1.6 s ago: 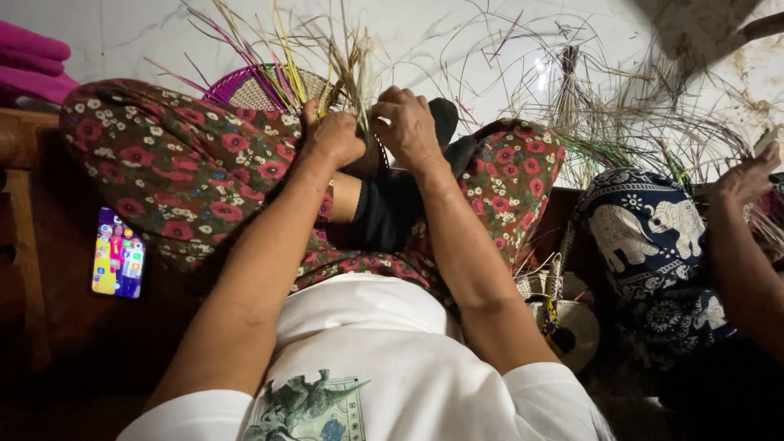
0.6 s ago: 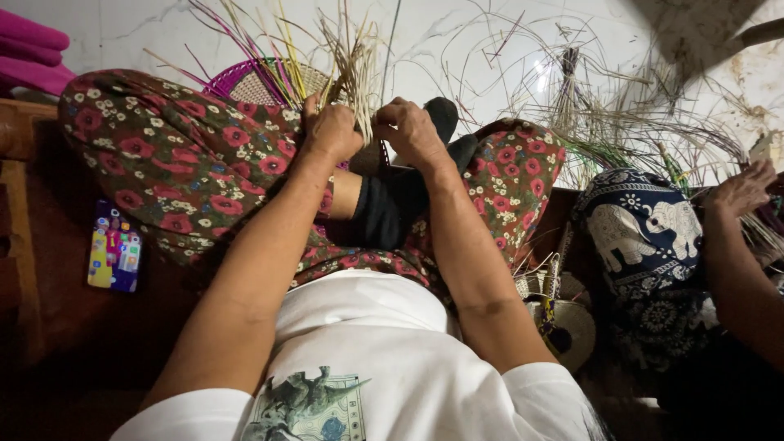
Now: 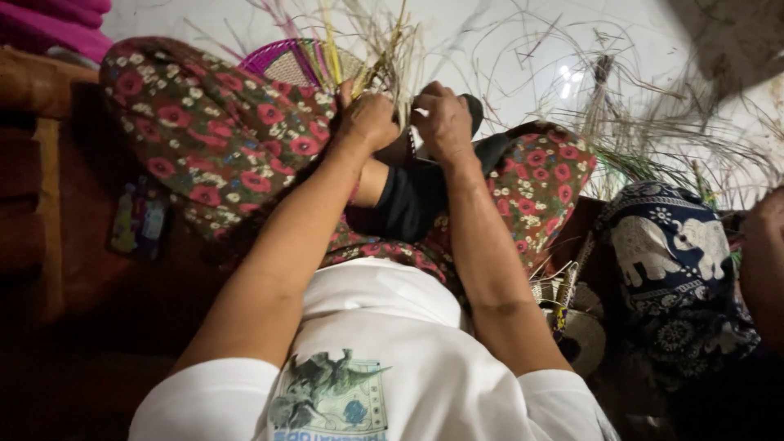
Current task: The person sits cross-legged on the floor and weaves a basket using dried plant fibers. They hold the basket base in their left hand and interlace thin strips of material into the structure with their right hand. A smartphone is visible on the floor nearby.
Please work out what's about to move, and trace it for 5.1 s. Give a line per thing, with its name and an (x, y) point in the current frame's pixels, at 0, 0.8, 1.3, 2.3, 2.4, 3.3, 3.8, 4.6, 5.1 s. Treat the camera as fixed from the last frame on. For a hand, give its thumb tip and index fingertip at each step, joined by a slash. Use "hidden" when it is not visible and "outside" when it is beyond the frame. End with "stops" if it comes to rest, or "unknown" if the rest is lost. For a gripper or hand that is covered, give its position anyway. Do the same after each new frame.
partly woven basket with loose straw fibers: (398, 108) (398, 106) (384, 103) (383, 103) (384, 105) (382, 112) (383, 114) (400, 117) (391, 108)
left hand: (393, 118)/(389, 123) (387, 120)/(389, 126) (370, 76)/(378, 74) (371, 55)/(377, 66) (363, 58)/(379, 60) (357, 53)/(378, 55) (357, 34)/(372, 48) outside outside
right hand: (408, 111)/(411, 111) (416, 109)/(413, 105) (398, 89)/(397, 86) (394, 152)/(385, 132) (400, 177)/(391, 157) (415, 221)/(398, 225) (421, 233)/(401, 228) (442, 232)/(421, 224) (517, 326)/(484, 320)

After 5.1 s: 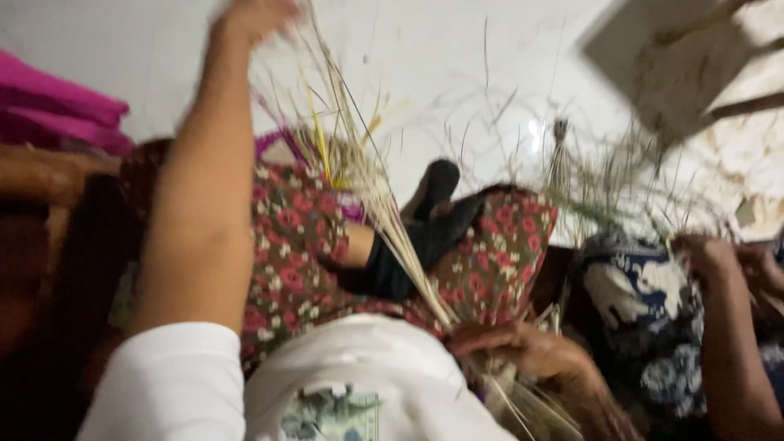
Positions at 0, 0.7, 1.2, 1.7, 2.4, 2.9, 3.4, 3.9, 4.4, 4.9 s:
partly woven basket with loose straw fibers: (355, 172) (369, 179) (379, 172) (375, 177) (370, 185) (372, 187) (381, 179) (371, 169) (376, 182) (376, 184)
left hand: (315, 42)/(310, 41) (401, 188)/(396, 176) (377, 147)/(361, 155) (393, 164)/(396, 145) (413, 251)/(402, 229) (407, 253)/(406, 228) (385, 191)/(387, 185) (392, 176)/(390, 164) (372, 169)/(371, 160) (393, 187)/(386, 176)
right hand: (482, 357)/(451, 354) (441, 188)/(439, 184) (398, 177)/(395, 181) (394, 172)/(391, 174) (401, 180)/(408, 192) (389, 172)/(390, 179) (416, 174)/(416, 179) (380, 182)/(366, 182) (398, 190)/(386, 182) (478, 128)/(476, 127)

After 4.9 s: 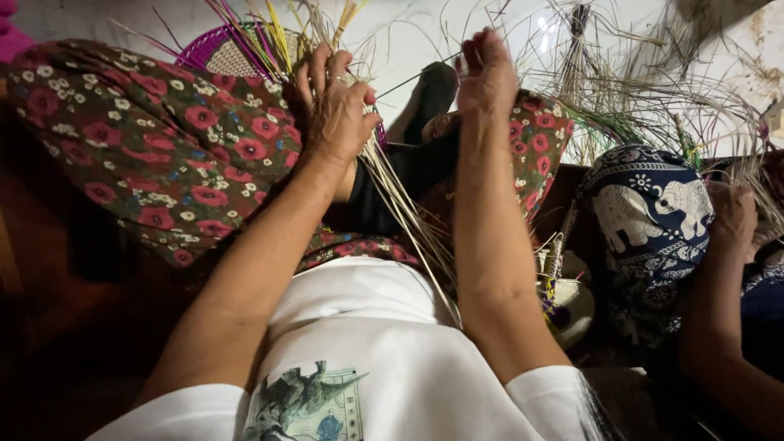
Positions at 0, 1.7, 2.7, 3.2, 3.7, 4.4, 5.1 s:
partly woven basket with loose straw fibers: (358, 116) (361, 109) (359, 105) (353, 104) (342, 102) (343, 107) (333, 104)
left hand: (378, 119)/(369, 105) (374, 107)/(347, 68) (338, 71)/(319, 50) (353, 73)/(342, 38) (336, 88)/(349, 70) (325, 119)/(313, 122) (321, 114)/(324, 126)
right hand: (484, 34)/(482, 33) (411, 71)/(405, 70) (371, 110)/(358, 106) (396, 72)/(392, 71) (314, 121)/(309, 114) (364, 105)/(368, 108) (333, 122)/(338, 101)

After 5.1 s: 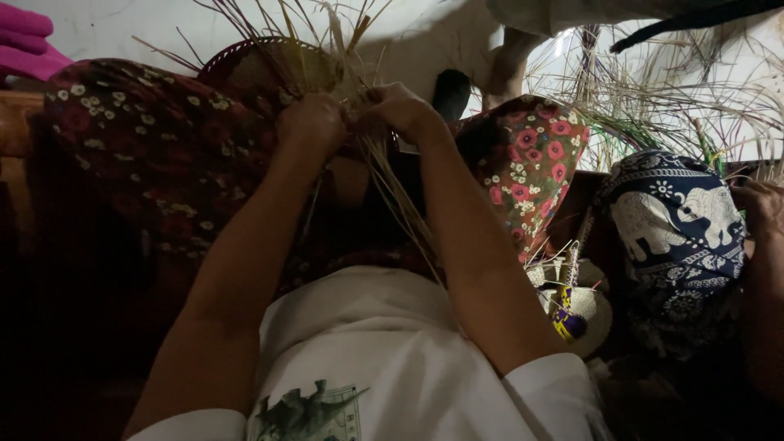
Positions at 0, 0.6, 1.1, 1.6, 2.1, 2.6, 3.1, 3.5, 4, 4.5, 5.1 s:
partly woven basket with loose straw fibers: (350, 108) (350, 102) (345, 102) (348, 104) (360, 111) (366, 103) (371, 103) (372, 103) (363, 110) (359, 106) (366, 105)
left hand: (339, 118)/(342, 129) (333, 105)/(326, 106) (326, 74)/(324, 71) (327, 128)/(337, 112) (324, 160)/(311, 153) (173, 44)/(149, 31) (89, 53)/(105, 59) (96, 75)/(116, 77) (139, 174)/(150, 164) (318, 101)/(318, 97) (347, 103)/(345, 107)
right hand: (351, 125)/(355, 104) (358, 116)/(353, 108) (356, 124)/(344, 110) (350, 121)/(347, 114) (377, 101)/(384, 102) (387, 106)/(393, 117) (392, 106)/(394, 114) (393, 105)/(394, 114) (397, 116)/(397, 113) (351, 17)/(355, 40) (381, 120)/(367, 100)

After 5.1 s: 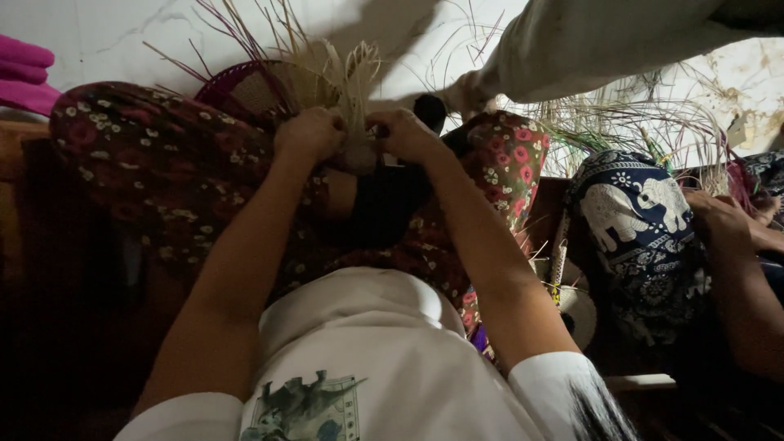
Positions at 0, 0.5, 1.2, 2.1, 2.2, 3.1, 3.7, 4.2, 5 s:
partly woven basket with loose straw fibers: (356, 132) (353, 132) (342, 124) stops
left hand: (339, 131)/(337, 134) (341, 132)/(333, 126) (339, 134)/(328, 119) (328, 126)/(328, 122) (326, 130)/(326, 128) (325, 134)/(328, 130) (332, 142)/(330, 128) (331, 136)/(336, 133) (327, 133)/(329, 133)
right hand: (370, 145)/(357, 128) (370, 137)/(363, 133) (350, 146)/(353, 141) (347, 132)/(354, 136) (341, 141)/(352, 135) (345, 137)/(358, 141) (346, 132)/(360, 133) (350, 135)/(360, 139) (345, 141)/(356, 140)

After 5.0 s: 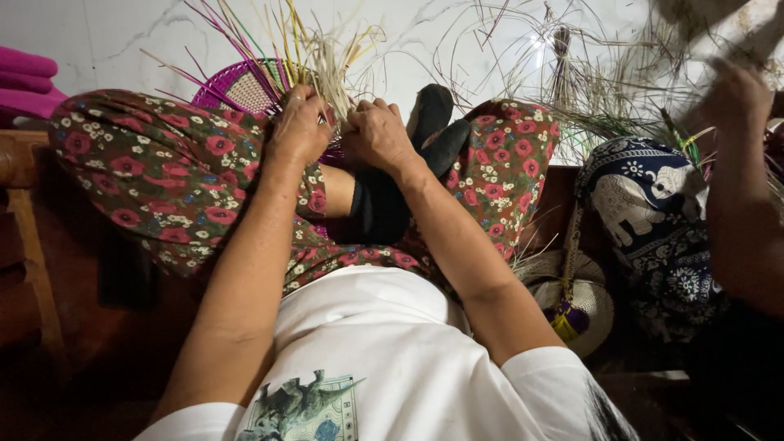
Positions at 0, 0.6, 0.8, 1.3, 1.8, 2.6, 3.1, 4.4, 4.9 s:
left hand: (324, 130)/(326, 130) (333, 135)/(334, 136) (327, 132)/(319, 102) (326, 142)/(328, 129) (330, 132)/(324, 124) (329, 140)/(328, 136) stops
right hand: (344, 138)/(356, 136) (343, 133)/(357, 131) (342, 140)/(353, 136) (344, 121)/(351, 125) (354, 150)/(353, 139) (347, 142)/(360, 143) (345, 132)/(357, 135) (349, 131)/(362, 132) (353, 139)/(361, 140)

